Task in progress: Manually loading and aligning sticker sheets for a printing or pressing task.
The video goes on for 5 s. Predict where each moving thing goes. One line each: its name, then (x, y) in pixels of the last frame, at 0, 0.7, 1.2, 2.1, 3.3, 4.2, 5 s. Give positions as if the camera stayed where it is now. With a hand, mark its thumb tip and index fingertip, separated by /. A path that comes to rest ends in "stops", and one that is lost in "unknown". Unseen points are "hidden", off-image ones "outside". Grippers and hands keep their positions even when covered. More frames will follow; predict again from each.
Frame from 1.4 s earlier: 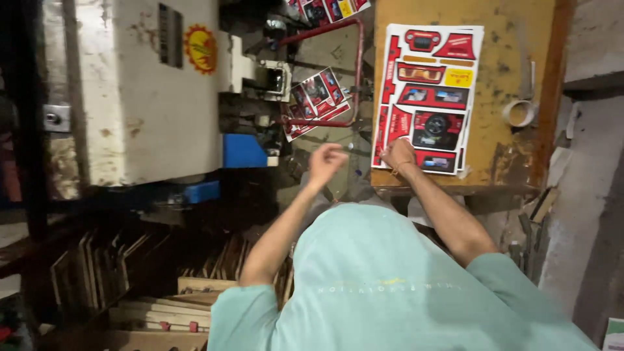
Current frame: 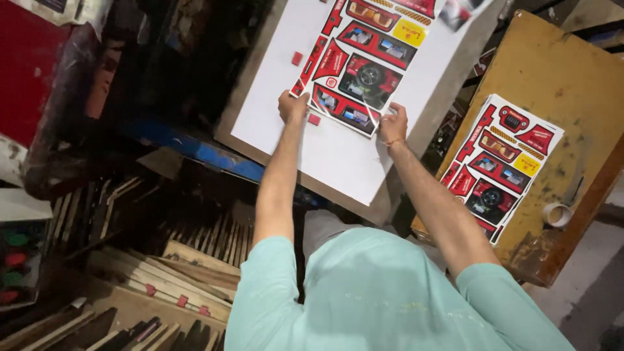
red and white vehicle sticker sheet: (366, 57) (326, 44) (326, 44) (326, 44) hidden hidden hidden
red and white vehicle sticker sheet: (499, 171) (499, 171) (487, 165) (406, 60) hidden hidden outside
red and white vehicle sticker sheet: hidden hidden hidden (518, 189) (496, 180) (492, 170) (371, 39)
left hand: (308, 94)/(300, 96) (337, 146)/(331, 135) (454, 233)/(454, 219) (350, 128)/(348, 120) (358, 156)/(352, 145) (508, 204)/(506, 176) (310, 83)/(301, 85)
right hand: (385, 117)/(391, 103) (454, 200)/(467, 210) (470, 209)/(469, 208) (446, 154)/(447, 132) (426, 191)/(441, 198) (489, 213)/(482, 199) (390, 109)/(395, 93)

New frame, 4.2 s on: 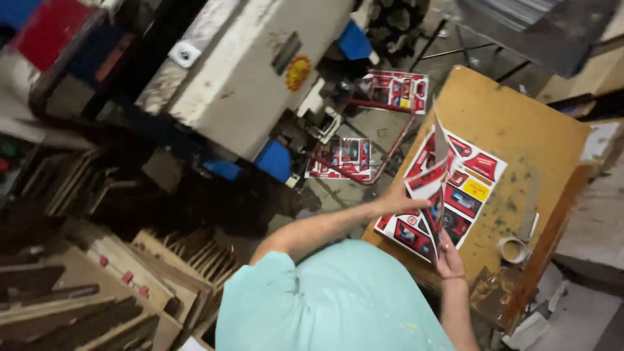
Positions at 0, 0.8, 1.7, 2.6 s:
red and white vehicle sticker sheet: (433, 185) (323, 66) hidden hidden
red and white vehicle sticker sheet: (458, 200) (458, 200) (468, 204) (426, 158)
left hand: (429, 206)/(432, 182) (272, 101)/(266, 103) (325, 180)/(324, 172) (394, 181)/(396, 164)
right hand: (440, 234)/(436, 221) (343, 127)/(348, 115) (403, 228)/(410, 228) (426, 220)/(425, 202)

